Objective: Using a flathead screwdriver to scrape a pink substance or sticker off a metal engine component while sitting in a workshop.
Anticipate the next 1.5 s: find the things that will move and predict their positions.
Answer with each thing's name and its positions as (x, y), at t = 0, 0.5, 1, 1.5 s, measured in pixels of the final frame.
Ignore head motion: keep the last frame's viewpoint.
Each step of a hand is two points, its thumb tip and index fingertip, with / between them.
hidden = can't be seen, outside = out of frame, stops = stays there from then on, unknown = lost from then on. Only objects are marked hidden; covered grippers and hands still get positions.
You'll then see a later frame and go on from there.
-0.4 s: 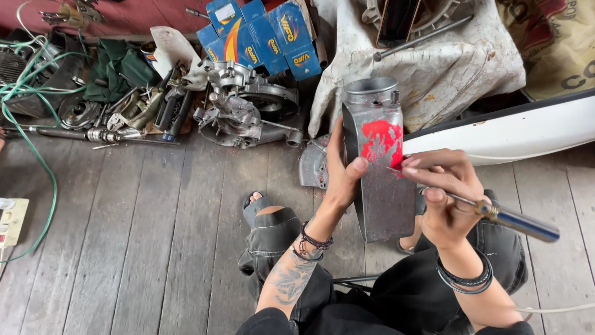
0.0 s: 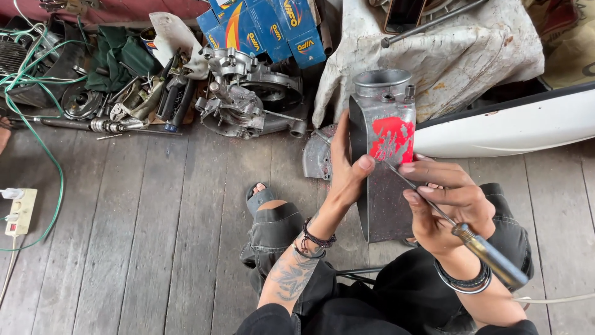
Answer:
flathead screwdriver: (462, 231) (455, 235) (447, 227) (457, 213)
right hand: (415, 191)/(426, 195) (409, 189)/(428, 199) (407, 181)/(420, 197) (403, 171)/(415, 178)

